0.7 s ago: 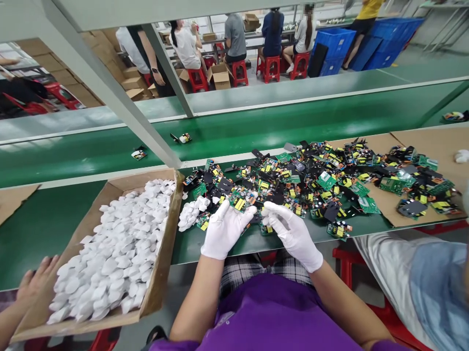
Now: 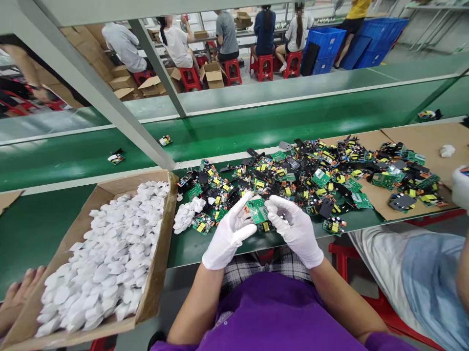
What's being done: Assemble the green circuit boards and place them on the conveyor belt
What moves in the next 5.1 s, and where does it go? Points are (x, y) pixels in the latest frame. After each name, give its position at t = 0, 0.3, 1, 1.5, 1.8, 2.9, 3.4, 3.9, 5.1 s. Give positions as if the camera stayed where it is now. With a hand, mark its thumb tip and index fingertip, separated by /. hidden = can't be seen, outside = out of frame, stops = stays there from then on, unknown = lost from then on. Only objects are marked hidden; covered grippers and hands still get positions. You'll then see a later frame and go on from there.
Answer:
green circuit board with black flap: (256, 211) (257, 210) (264, 218) (265, 221) (267, 221) (257, 220) (258, 221) (264, 231) (258, 227)
left hand: (261, 226)/(254, 194) (265, 227)/(250, 194) (252, 213)/(268, 218) (255, 210)/(269, 216) (260, 213)/(267, 225) (257, 214)/(261, 207) (245, 206)/(262, 206) (254, 219)/(261, 226) unknown
right hand: (270, 214)/(268, 198) (264, 219)/(262, 208) (260, 230)/(254, 205) (257, 222)/(254, 210) (259, 219)/(255, 210) (264, 230)/(259, 220) (262, 235)/(255, 210) (260, 249)/(255, 223) (255, 232)/(248, 218)

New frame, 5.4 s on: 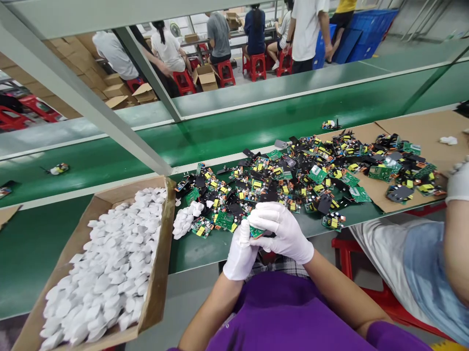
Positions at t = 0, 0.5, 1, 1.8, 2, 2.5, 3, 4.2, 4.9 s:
green circuit board with black flap: (256, 231) (256, 236) (254, 236) (258, 231) (257, 232) (258, 233) (258, 235) (179, 253) (179, 232)
small white pad: hidden hidden hidden hidden hidden (262, 237) (259, 237) (181, 254) (183, 231)
left hand: (247, 216)/(261, 215) (248, 223)/(265, 225) (247, 223)/(260, 218) (258, 223)/(266, 240) (250, 221)/(265, 249) (249, 229)/(270, 240) (247, 225)/(273, 234) (176, 247)/(191, 244) (178, 226)/(184, 220)
right hand: (250, 243)/(248, 223) (250, 247)/(249, 231) (255, 243)/(250, 231) (249, 246)/(245, 211) (246, 243)/(239, 218) (251, 239)/(240, 223) (257, 230)/(247, 220) (193, 222)/(200, 211) (200, 219)/(192, 213)

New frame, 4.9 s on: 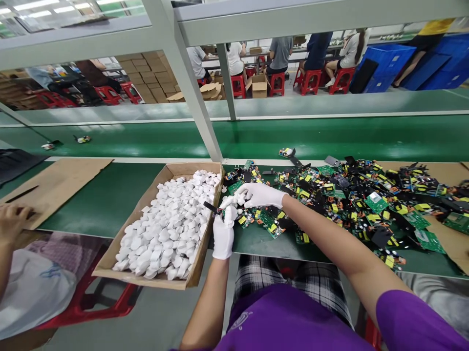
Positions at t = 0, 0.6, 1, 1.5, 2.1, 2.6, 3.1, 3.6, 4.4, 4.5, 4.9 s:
green circuit board with black flap: (228, 213) (230, 211) (229, 210) (227, 210) (282, 215) (318, 215) (309, 219) (307, 221) (306, 217) (309, 221) (309, 223)
right hand: (243, 208)/(238, 200) (236, 198)/(237, 194) (239, 202)/(241, 196) (254, 192)/(247, 180) (299, 236)/(298, 219) (327, 226)/(329, 212) (327, 224)/(323, 214) (322, 233)/(318, 212) (315, 229)/(314, 222) (315, 227)/(315, 224) (317, 236)/(312, 219)

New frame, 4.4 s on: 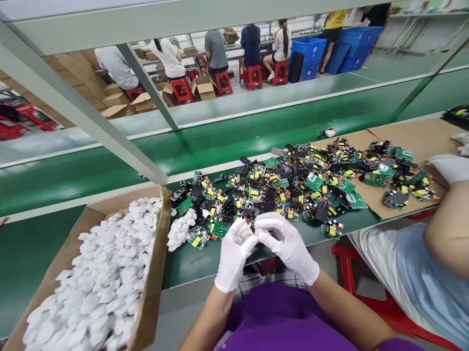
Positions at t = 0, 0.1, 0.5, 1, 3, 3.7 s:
green circuit board with black flap: (251, 223) (255, 226) (252, 230) (258, 239) (236, 237) (244, 237)
small white pad: hidden hidden (257, 233) (257, 237) (244, 239) (243, 239)
left hand: (258, 233)/(248, 220) (261, 239)/(247, 218) (256, 233)/(256, 223) (252, 235)/(261, 235) (235, 227)/(253, 234) (249, 234)/(248, 241)
right hand: (259, 234)/(257, 227) (258, 232)/(260, 227) (259, 243)/(253, 226) (252, 252)/(250, 229) (241, 259)/(239, 225) (246, 246)/(241, 223)

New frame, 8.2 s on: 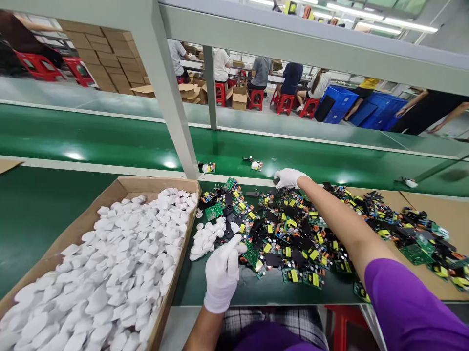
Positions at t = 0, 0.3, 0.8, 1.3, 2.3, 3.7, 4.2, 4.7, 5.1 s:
green circuit board with black flap: (251, 255) (251, 255) (259, 259) (221, 262) (277, 255) (323, 260) (302, 273) (309, 287) (313, 296)
left hand: (234, 252)/(239, 237) (232, 246)/(238, 235) (273, 262)/(256, 233) (216, 262)/(219, 249) (285, 263)/(277, 244) (302, 276)/(298, 273) (303, 269)/(299, 267) (321, 301)/(320, 295) (332, 306)/(325, 300)
right hand: (277, 189)/(276, 183) (282, 178)/(280, 173) (281, 227)/(274, 211) (245, 236)/(241, 236) (312, 285)/(315, 269) (327, 259)/(316, 241) (317, 280)/(299, 254) (319, 301)/(306, 277) (322, 289)/(307, 279)

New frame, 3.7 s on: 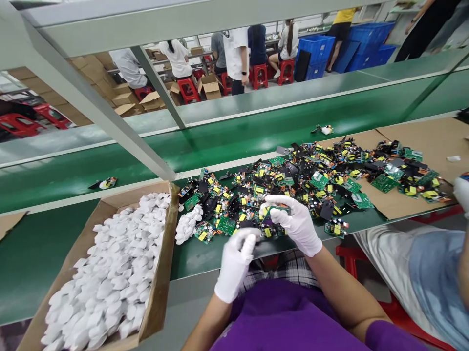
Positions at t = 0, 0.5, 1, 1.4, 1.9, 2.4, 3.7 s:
green circuit board with black flap: (274, 214) (258, 230) (263, 239) (266, 244) (257, 238) (261, 240) (254, 231)
left hand: (256, 232)/(261, 231) (248, 226)/(254, 226) (257, 245)/(270, 242) (262, 245)/(272, 245) (246, 231)/(255, 232) (251, 234)/(259, 230) unknown
right hand: (265, 212)/(262, 201) (256, 231)/(247, 215) (257, 246)/(252, 232) (257, 236)/(253, 233) (254, 254)/(248, 221) (255, 256)/(248, 232) (253, 244)/(249, 223)

